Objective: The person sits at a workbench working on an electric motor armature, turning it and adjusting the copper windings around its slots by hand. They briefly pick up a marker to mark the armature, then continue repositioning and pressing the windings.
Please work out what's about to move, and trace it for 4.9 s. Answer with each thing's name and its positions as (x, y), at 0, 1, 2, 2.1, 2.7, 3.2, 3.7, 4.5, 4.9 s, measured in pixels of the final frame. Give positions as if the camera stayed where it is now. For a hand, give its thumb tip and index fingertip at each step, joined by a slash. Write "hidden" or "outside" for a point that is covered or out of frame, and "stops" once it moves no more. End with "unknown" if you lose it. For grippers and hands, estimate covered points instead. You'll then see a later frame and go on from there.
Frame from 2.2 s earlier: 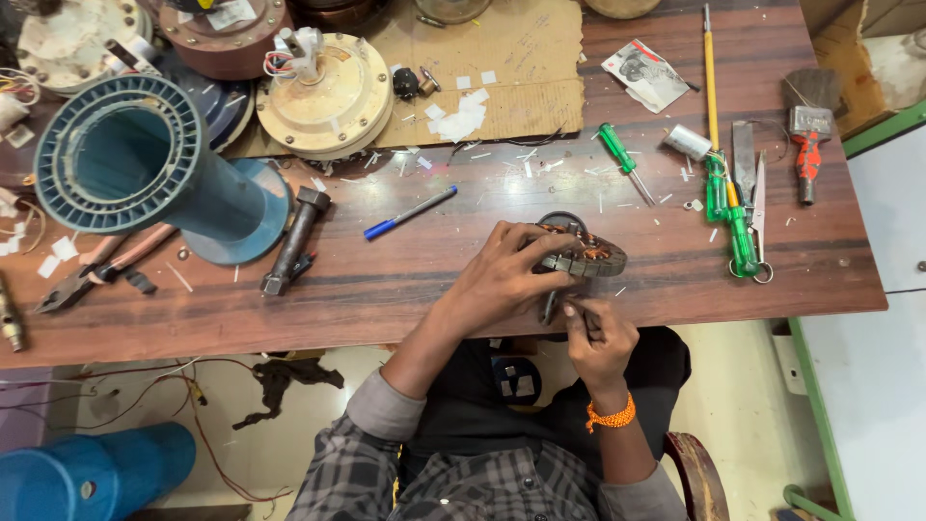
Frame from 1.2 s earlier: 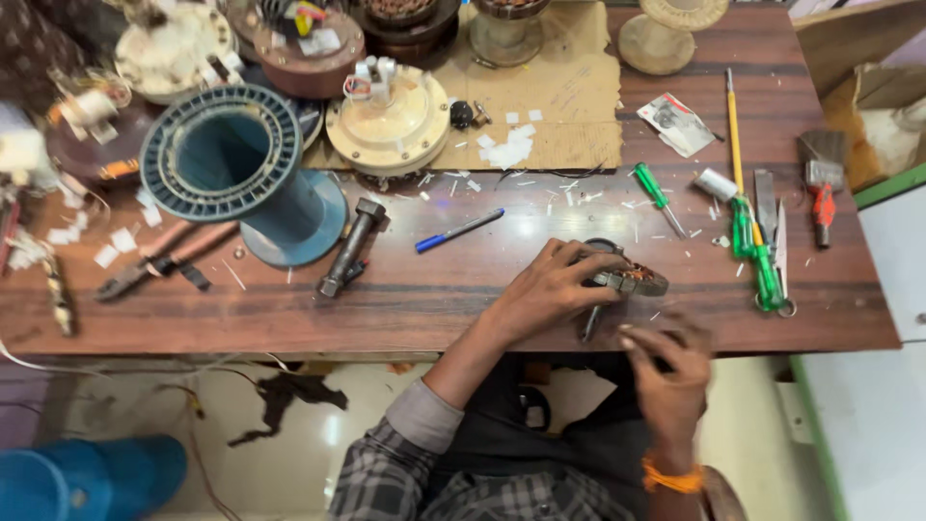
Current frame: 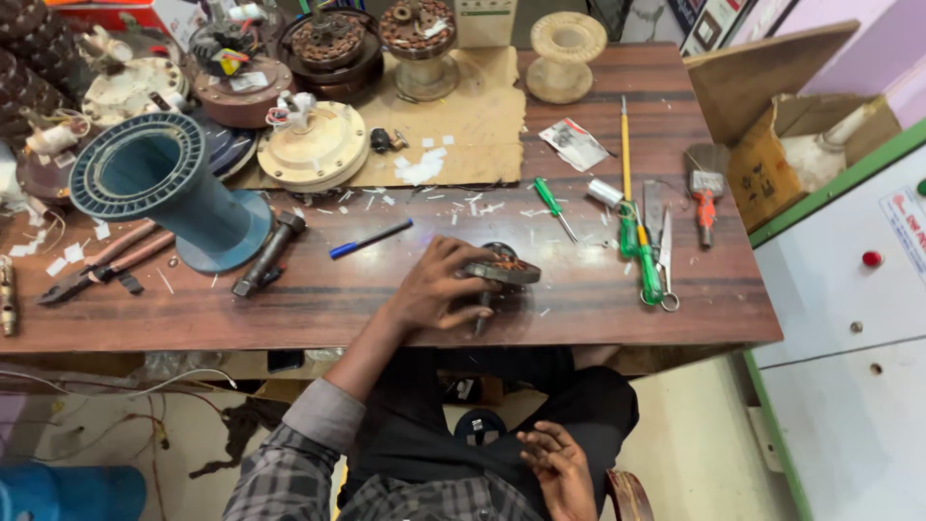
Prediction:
left hand: (485, 314)/(491, 287) (467, 329)/(476, 281) (450, 304)/(472, 268) (439, 290)/(464, 263) (469, 303)/(479, 263) (473, 309)/(482, 262) (474, 307)/(501, 288) (481, 289)/(505, 280) (497, 292)/(507, 285)
right hand: (535, 439)/(530, 406) (455, 442)/(442, 419) (558, 363)/(558, 354) (543, 341)/(543, 334) (482, 294)/(499, 289) (517, 302)/(522, 301) (523, 307)/(519, 290) (519, 307)/(516, 286) (533, 325)/(535, 315)

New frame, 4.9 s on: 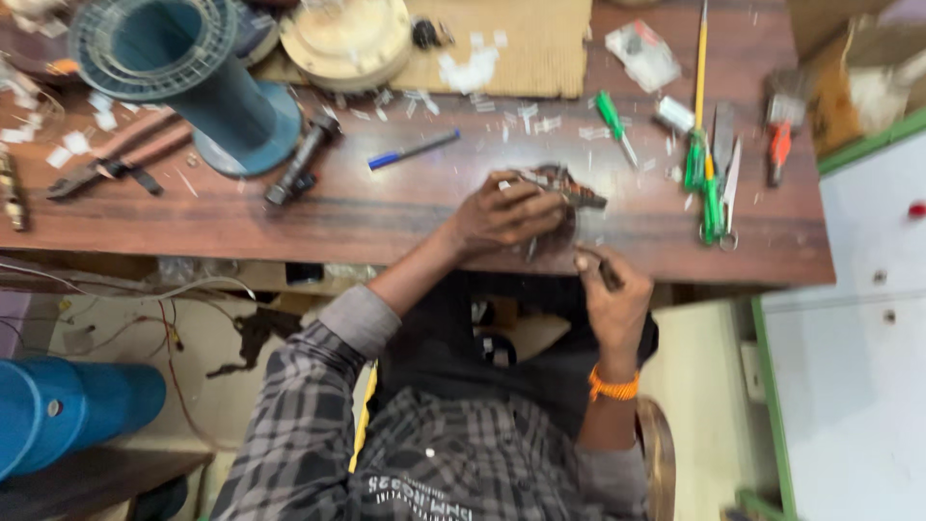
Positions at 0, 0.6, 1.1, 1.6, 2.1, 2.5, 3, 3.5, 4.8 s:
copper-wound motor armature: (558, 190) (560, 191) (558, 193) (564, 192) (562, 189) (572, 201) (570, 199) (575, 203) (567, 196)
left hand: (547, 220)/(562, 213) (558, 246)/(560, 228) (568, 226)/(565, 224) (567, 221)/(566, 219) (586, 233)/(584, 208) (570, 221)/(591, 159) (572, 216)/(619, 142) (554, 226)/(594, 224) (548, 226)/(564, 214)
right hand: (579, 256)/(582, 246) (565, 248)/(568, 237) (591, 189)/(599, 184) (590, 169)/(594, 164) (637, 174)/(642, 176) (618, 216)/(622, 216) (581, 238)/(589, 235) (567, 262)/(572, 262) (566, 282)/(567, 267)

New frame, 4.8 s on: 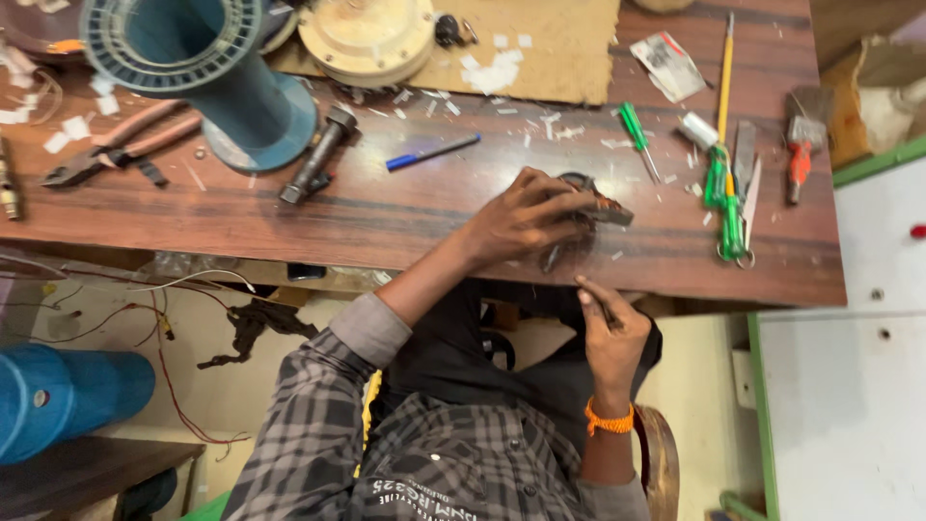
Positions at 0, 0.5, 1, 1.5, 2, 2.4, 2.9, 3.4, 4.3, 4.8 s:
left hand: (566, 236)/(584, 225) (577, 240)/(569, 234) (587, 224)/(576, 227) (585, 232)/(618, 185) (590, 231)/(610, 199) (575, 254)/(590, 239) (583, 231)/(574, 228) (585, 225)/(579, 221) (578, 250)/(588, 230) (589, 225)/(578, 233)
right hand: (580, 292)/(582, 277) (616, 237)/(624, 236) (641, 180)/(646, 178) (627, 248)/(631, 245) (622, 247)/(624, 243) (592, 260)/(593, 248) (607, 203)/(616, 200) (641, 199)/(646, 195) (612, 271)/(619, 262) (612, 190)/(618, 186)

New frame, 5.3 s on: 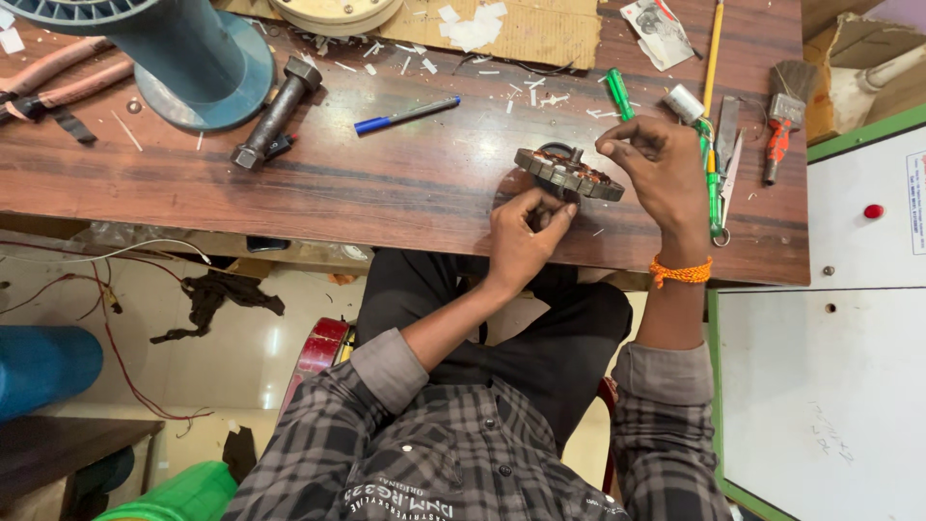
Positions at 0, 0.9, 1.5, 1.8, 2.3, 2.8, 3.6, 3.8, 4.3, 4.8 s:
left hand: (570, 206)/(558, 214) (563, 204)/(603, 164) (561, 218)/(556, 209) (562, 207)/(556, 210) (573, 220)/(577, 206) (570, 213)/(602, 168) (560, 208)/(552, 209) (562, 198)/(552, 204) (568, 206)/(604, 147) (555, 230)/(580, 213)
right hand: (598, 144)/(603, 141) (571, 236)/(579, 233) (596, 234)/(606, 227) (595, 171)/(604, 165) (615, 158)/(623, 153) (578, 229)/(586, 225) (598, 163)/(604, 158) (605, 151)/(609, 146) (643, 210)/(642, 203) (570, 236)/(576, 230)

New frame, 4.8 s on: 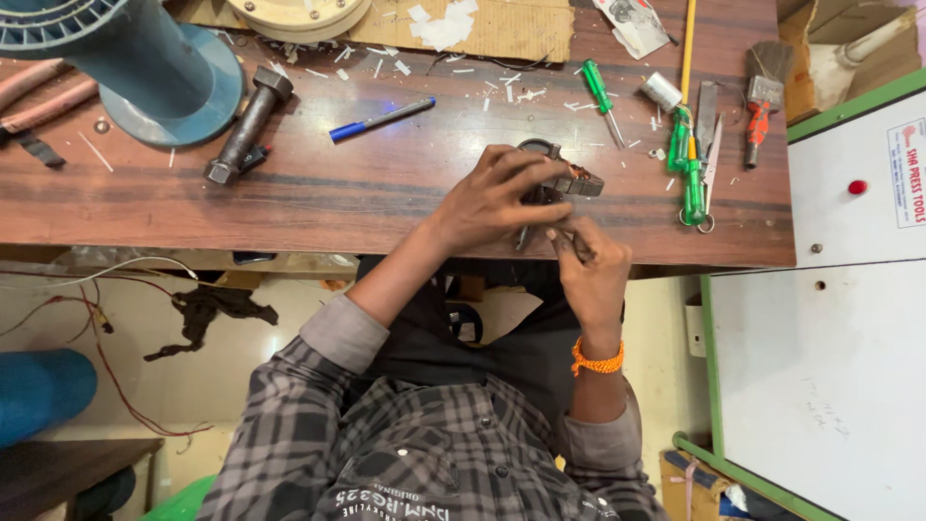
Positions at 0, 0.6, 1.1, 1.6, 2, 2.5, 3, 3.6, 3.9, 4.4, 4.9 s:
left hand: (538, 225)/(563, 208) (555, 202)/(550, 201) (557, 218)/(557, 202) (557, 200)/(587, 139) (557, 199)/(579, 151) (562, 228)/(564, 209) (553, 207)/(545, 209) (555, 219)/(565, 200) (547, 202)/(585, 146) (542, 214)/(580, 212) (554, 215)/(547, 201)
right hand: (554, 231)/(560, 225) (579, 168)/(584, 163) (600, 157)/(606, 156) (597, 219)/(602, 220) (592, 220)/(597, 216) (562, 236)/(568, 235) (575, 186)/(585, 186) (601, 159)/(607, 158) (596, 207)/(601, 203) (554, 220)/(564, 220) (578, 191)/(588, 186)

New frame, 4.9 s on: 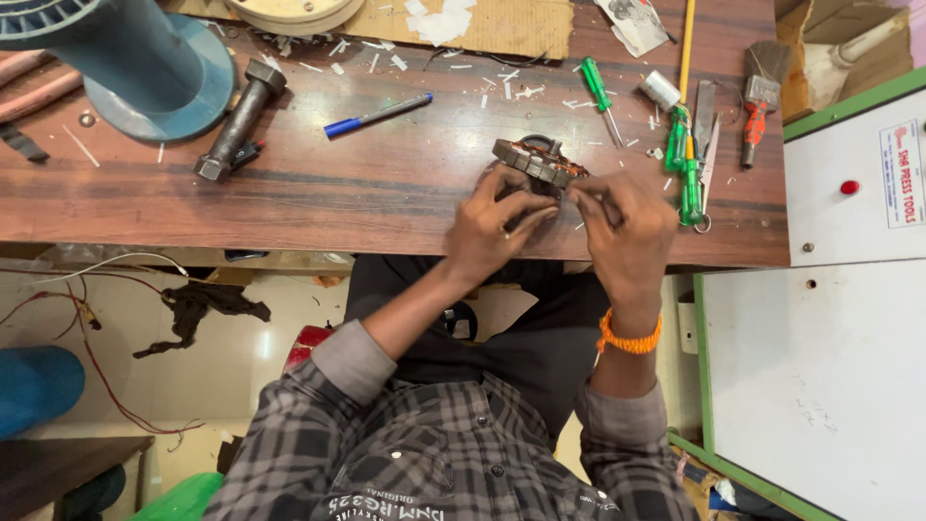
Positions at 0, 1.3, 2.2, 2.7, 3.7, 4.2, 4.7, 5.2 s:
copper-wound motor armature: (540, 166) (554, 176) (546, 165) (557, 174) (550, 167) (553, 167) (558, 181) (559, 180)
left hand: (552, 214)/(544, 199) (549, 208)/(584, 187) (550, 190)/(542, 195) (564, 193)/(600, 156) (548, 199)/(530, 200) (550, 193)/(540, 197) (545, 190)/(594, 139) (547, 193)/(585, 162)
right hand: (575, 190)/(586, 185) (548, 215)/(556, 210) (580, 146)/(590, 142) (630, 179)/(633, 179) (582, 238)/(592, 235) (587, 145)/(593, 142) (618, 201)/(619, 195) (550, 222)/(551, 221)

